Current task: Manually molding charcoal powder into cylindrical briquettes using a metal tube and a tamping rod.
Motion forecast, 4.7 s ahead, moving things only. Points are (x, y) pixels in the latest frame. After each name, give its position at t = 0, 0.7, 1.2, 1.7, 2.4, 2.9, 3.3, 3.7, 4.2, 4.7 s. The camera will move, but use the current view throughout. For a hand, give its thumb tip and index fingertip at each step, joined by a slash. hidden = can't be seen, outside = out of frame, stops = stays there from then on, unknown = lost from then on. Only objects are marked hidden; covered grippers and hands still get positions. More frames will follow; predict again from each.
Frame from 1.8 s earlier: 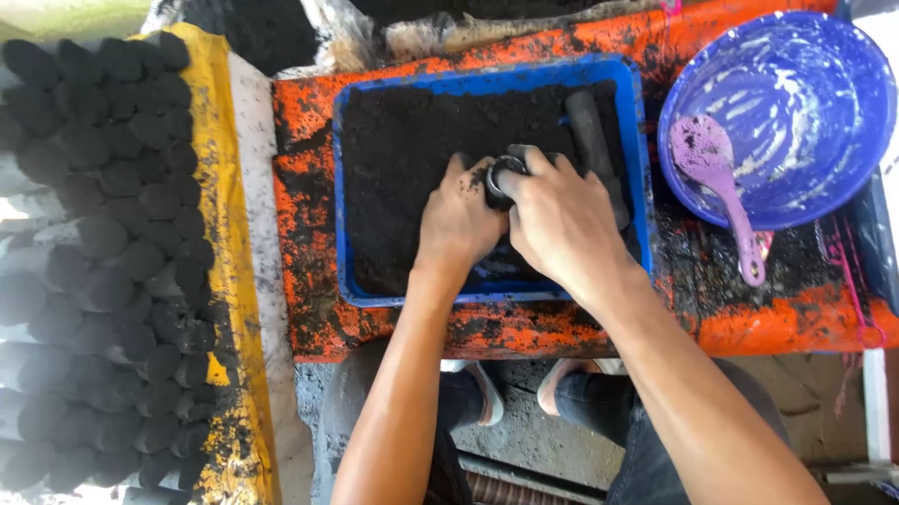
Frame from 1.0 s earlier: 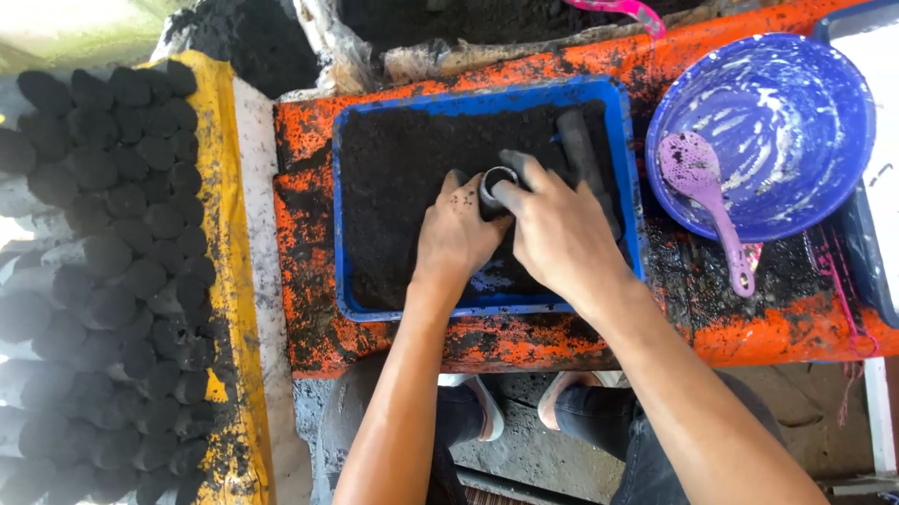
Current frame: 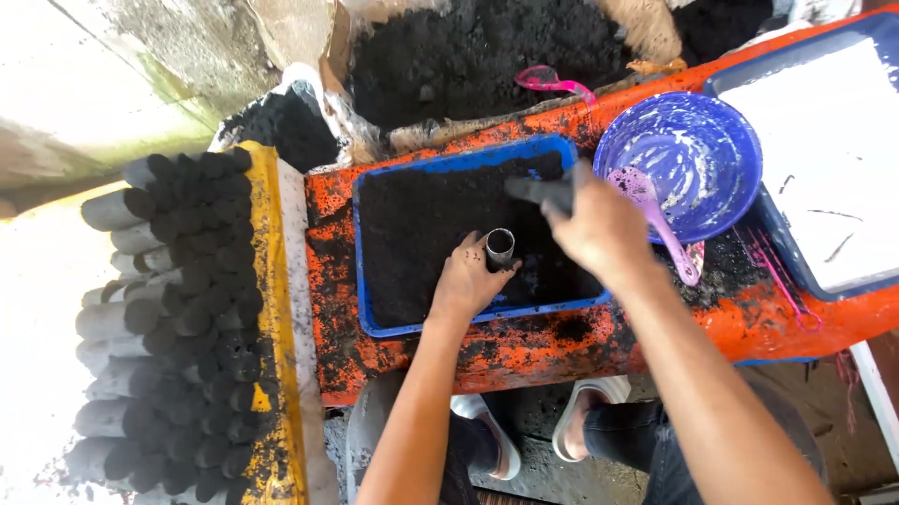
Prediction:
dark tamping rod: (555, 194) (450, 246) (431, 257) (425, 260) (419, 256) (412, 255) (414, 259) (424, 255) (424, 273) (437, 273)
left hand: (516, 264)/(493, 241) (511, 269)/(491, 256) (510, 274)/(491, 250) (508, 270)/(487, 257) (508, 267)/(487, 253) (512, 267)/(491, 256) (510, 267)/(494, 262) (502, 262)/(493, 261) (506, 260)/(498, 272) (493, 269)/(489, 279)
right hand: (537, 216)/(567, 198) (493, 227)/(524, 185) (465, 224)/(525, 206) (467, 255)/(519, 228) (459, 250)/(521, 233) (468, 259)/(498, 235) (487, 248)/(486, 232) (474, 258)/(517, 248) (474, 267)/(519, 266) (510, 247)/(511, 258)

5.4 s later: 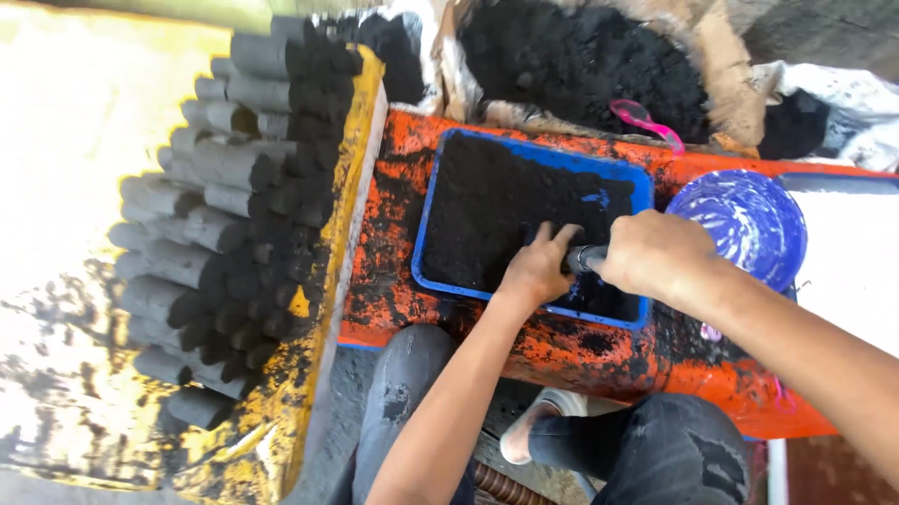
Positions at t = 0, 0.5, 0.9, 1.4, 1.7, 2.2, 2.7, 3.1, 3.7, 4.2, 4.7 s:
shiny metal tube mold: (573, 261) (572, 275) (577, 272) (588, 264) (594, 263) (593, 267) (578, 274) (597, 288) (662, 269) (670, 269) (649, 278)
dark tamping rod: (600, 260) (610, 345) (601, 345) (606, 347) (601, 342) (599, 344) (585, 349) (589, 339) (641, 331) (649, 332) (629, 334)
cylindrical charcoal briquette: hidden hidden hidden hidden hidden hidden hidden (593, 227) (562, 246) (567, 253) (521, 235)
left hand: (575, 280)/(575, 226) (582, 244)/(557, 217) (578, 230)/(573, 239) (595, 233)/(580, 210) (605, 236)/(591, 211) (607, 242)/(594, 220) (609, 255)/(594, 261) (627, 276)/(610, 279) (557, 256)/(570, 194) (577, 278)/(572, 220) (555, 265)/(529, 171)
right hand: (604, 272)/(623, 261) (615, 356)/(622, 346) (602, 354)/(601, 356) (615, 347)/(598, 355) (606, 345)/(593, 354) (598, 353)/(586, 359) (570, 354)/(571, 378) (576, 329)/(572, 361) (649, 313)/(619, 335) (654, 305)/(632, 343) (634, 313)/(612, 336)

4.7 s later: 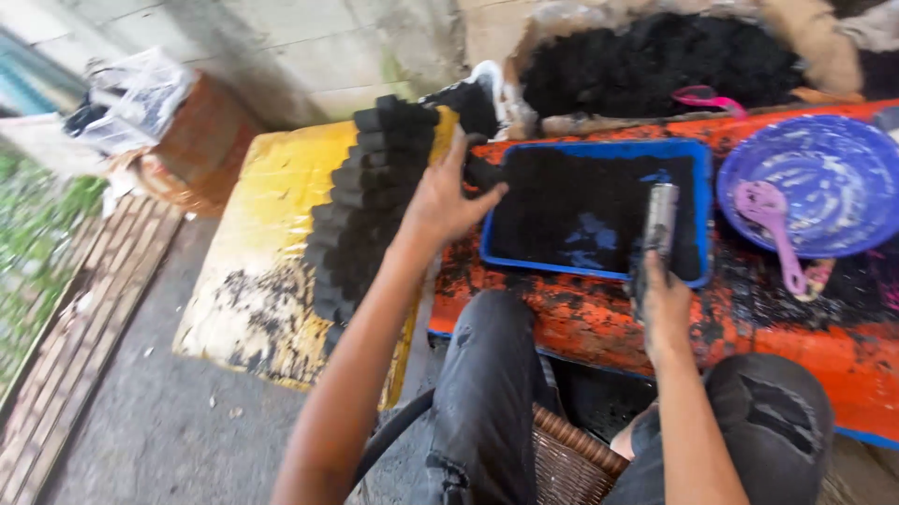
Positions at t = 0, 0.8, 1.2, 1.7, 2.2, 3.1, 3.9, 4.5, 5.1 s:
shiny metal tube mold: (660, 220) (664, 218) (665, 215) (666, 207) (668, 207) (663, 207) (585, 202) (597, 207) (596, 223)
dark tamping rod: (650, 274) (651, 274) (657, 264) (665, 255) (673, 253) (673, 241) (605, 236) (615, 256) (607, 252)
cylindrical charcoal briquette: (482, 173) (267, 329) (286, 316) (311, 294) (314, 295) hidden hidden hidden hidden
left hand: (506, 187)/(481, 134) (288, 337)/(269, 314) (312, 320)/(293, 306) (330, 297)/(314, 288) (320, 297)/(315, 282) (633, 156)/(603, 132) (589, 174)/(588, 178) (598, 174)/(596, 181) (587, 189)/(595, 201)
right hand: (649, 252)/(638, 279) (655, 252)/(643, 266) (653, 252)/(642, 270) (654, 247)/(638, 271) (654, 245)/(637, 270) (648, 241)/(645, 268) (620, 267)/(582, 285) (614, 290)/(605, 308) (639, 296)/(604, 307)

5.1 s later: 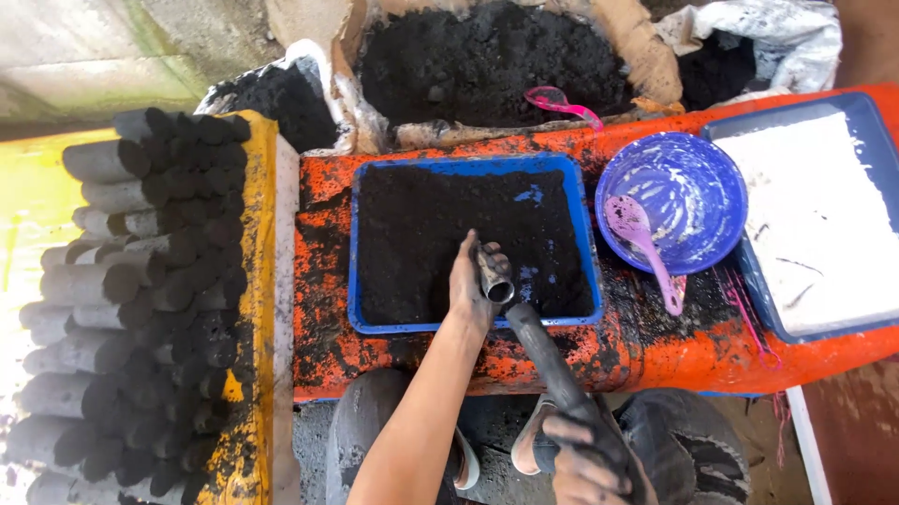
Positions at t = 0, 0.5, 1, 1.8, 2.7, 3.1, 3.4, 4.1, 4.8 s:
shiny metal tube mold: (492, 276) (470, 243) (519, 207) (423, 209) (433, 214) (431, 215) (432, 214) (445, 216) (452, 218)
dark tamping rod: (559, 382) (575, 221) (552, 194) stops
left hand: (475, 236)/(484, 249) (457, 205)/(454, 213) (495, 216)/(475, 209) (410, 192)/(390, 177) (407, 184)/(400, 174) (404, 186)/(394, 173) (412, 183)/(380, 165) (428, 185)/(405, 170) (436, 184)/(418, 171)
right hand: (584, 402)/(547, 425) (570, 249)/(592, 220) (499, 222)/(507, 195) (478, 211)/(490, 182) (469, 248)/(469, 229) (473, 225)/(476, 217) (495, 221)/(507, 226) (517, 256)/(515, 240) (517, 237)/(526, 234)

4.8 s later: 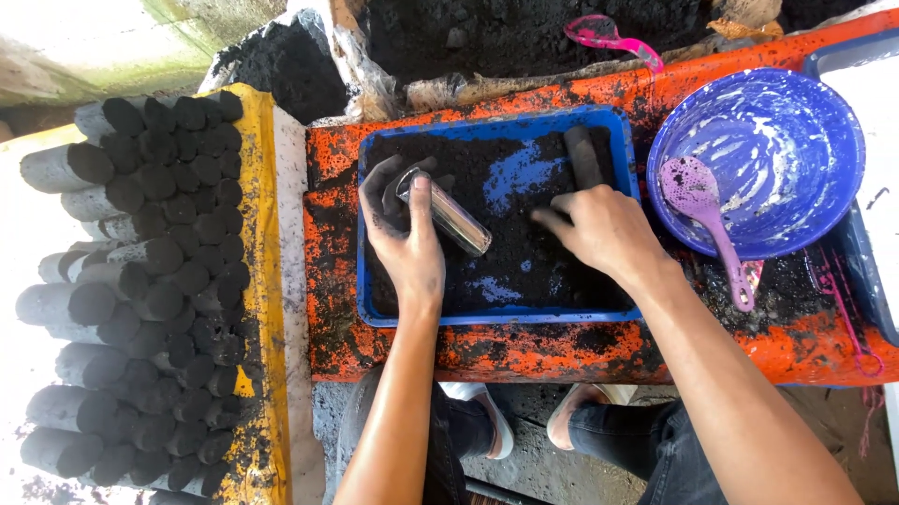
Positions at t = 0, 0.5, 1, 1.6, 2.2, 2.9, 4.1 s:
right hand: (540, 225)/(554, 217) (540, 234)/(550, 227) (528, 254)/(522, 216) (539, 238)/(544, 227) (509, 240)/(505, 220) (528, 219)/(533, 212) (514, 209)/(524, 190)

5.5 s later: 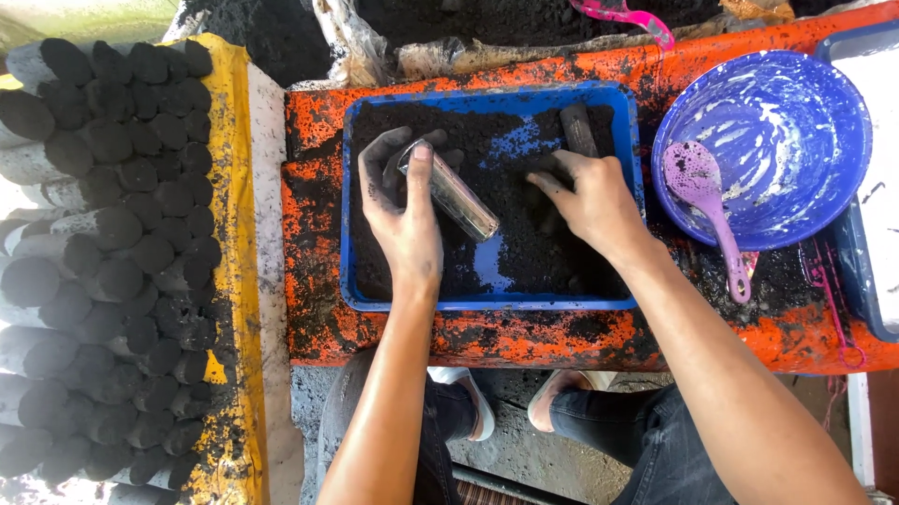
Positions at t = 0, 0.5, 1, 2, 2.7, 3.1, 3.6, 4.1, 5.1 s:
dark tamping rod: (582, 142) (582, 142) (582, 142) (582, 142) (601, 169) (602, 165) (541, 177) (520, 135) (520, 135)
right hand: (534, 182)/(533, 176) (504, 240)/(493, 201) (534, 194)/(538, 176) (549, 215)/(546, 210) (614, 279)/(617, 266) (593, 265)/(602, 248) (574, 206)/(573, 167) (507, 264)/(518, 219) (534, 301)/(531, 278)

